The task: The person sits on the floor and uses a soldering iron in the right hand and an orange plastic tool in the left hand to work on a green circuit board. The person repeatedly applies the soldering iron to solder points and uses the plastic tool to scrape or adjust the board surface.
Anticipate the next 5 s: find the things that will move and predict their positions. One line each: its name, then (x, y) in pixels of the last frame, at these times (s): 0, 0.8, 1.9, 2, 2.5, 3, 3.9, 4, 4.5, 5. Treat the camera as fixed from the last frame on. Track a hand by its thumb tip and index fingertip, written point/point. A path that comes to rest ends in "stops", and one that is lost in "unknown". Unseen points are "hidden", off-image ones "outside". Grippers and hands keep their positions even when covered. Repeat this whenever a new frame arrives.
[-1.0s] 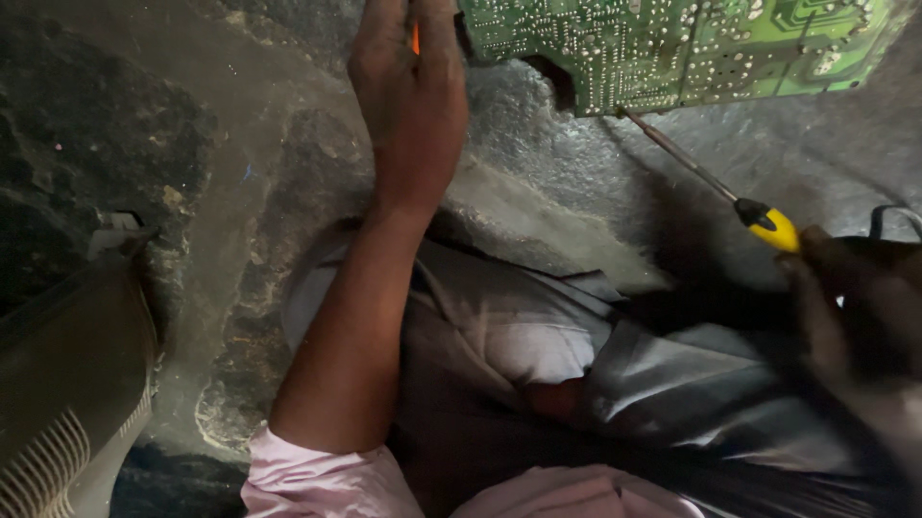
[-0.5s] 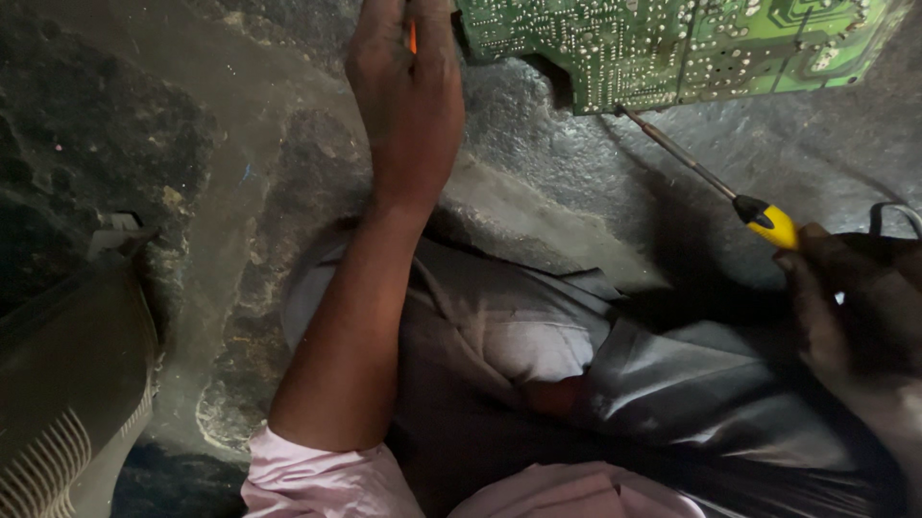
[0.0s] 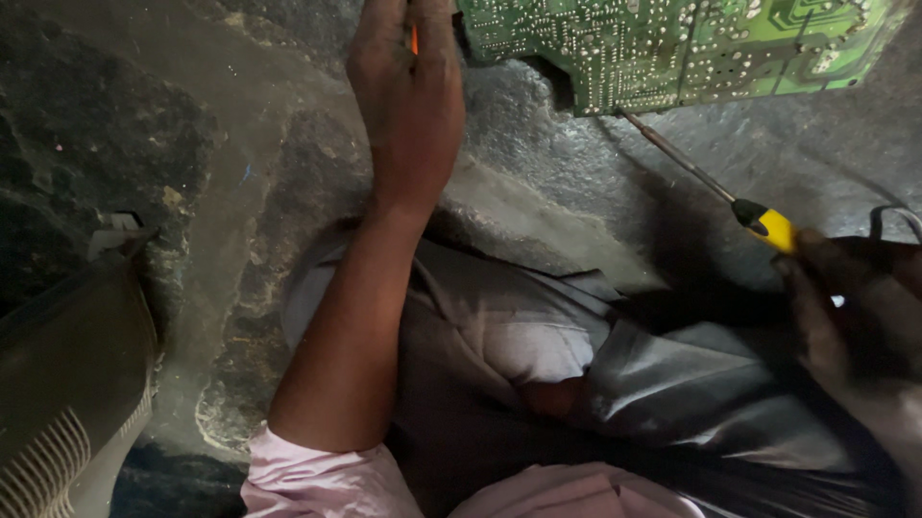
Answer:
yellow-handled soldering iron: (751, 216) (749, 216) (716, 235) (710, 238) (706, 238) (724, 226) (747, 200) stops
orange toothbrush with blue bristles: (413, 40) (414, 41) (413, 41) (412, 42) (413, 44) (414, 46) (416, 42) (415, 42) (444, 54) (581, 91)
left hand: (429, 1)/(448, 18) (427, 5)/(446, 25) (426, 1)/(444, 21) (425, 3)/(444, 21) (429, 2)/outside (429, 4)/(448, 8) (427, 7)/(448, 21) (428, 1)/(449, 24) (468, 18)/outside (562, 105)/(520, 119)
right hand: (792, 271)/(796, 243) (792, 275)/(796, 246) (712, 331)/(750, 264) (703, 336)/(739, 265) (710, 319)/(735, 274) (769, 294)/(775, 281) (792, 247)/(798, 233) (791, 249)/(798, 230) (781, 238)/(798, 216) (782, 240)/(799, 215)

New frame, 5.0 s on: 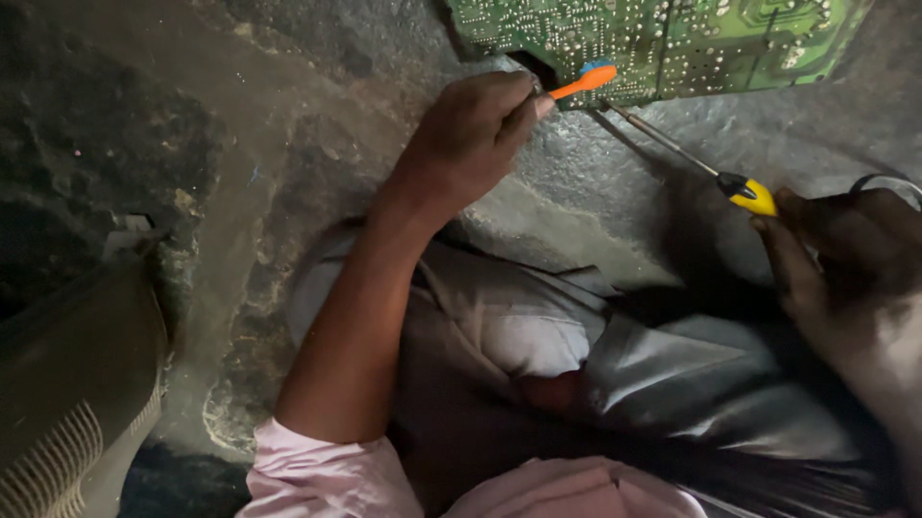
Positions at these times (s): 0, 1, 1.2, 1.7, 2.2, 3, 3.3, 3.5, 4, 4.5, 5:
yellow-handled soldering iron: (736, 187) (792, 175) (792, 175) (809, 189) (884, 221) (836, 219) (836, 215) (834, 212) (824, 215) (814, 211) (802, 206)
orange toothbrush with blue bristles: (568, 89) (577, 120) (572, 113) (425, 31) (413, 3) outside outside outside outside outside outside
green circuit board: (648, 40) (648, 40) (648, 40) (647, 41) (650, 25) (659, 10) (657, 9) (658, 8) (655, 13) (652, 19) (646, 23)
left hand: (550, 104)/(511, 118) (543, 136)/(532, 136) (523, 149)/(515, 145) (467, 5)/(452, 24) (482, 21)/(466, 45) (488, 20)/(471, 51) (486, 20)/(472, 48) (486, 18)/(472, 50) (484, 19)/(468, 50) (480, 20)/(467, 51) (474, 19)/(461, 54)
right hand: (765, 228)/(780, 203) (819, 236)/(831, 211) (825, 231)/(840, 206) (841, 231)/(860, 205) (852, 259)/(856, 245) (874, 260)/(858, 252) (878, 253)/(858, 248) (876, 249)/(853, 242) (844, 241)/(823, 236) (844, 242)/(845, 225) (826, 236)/(807, 235)

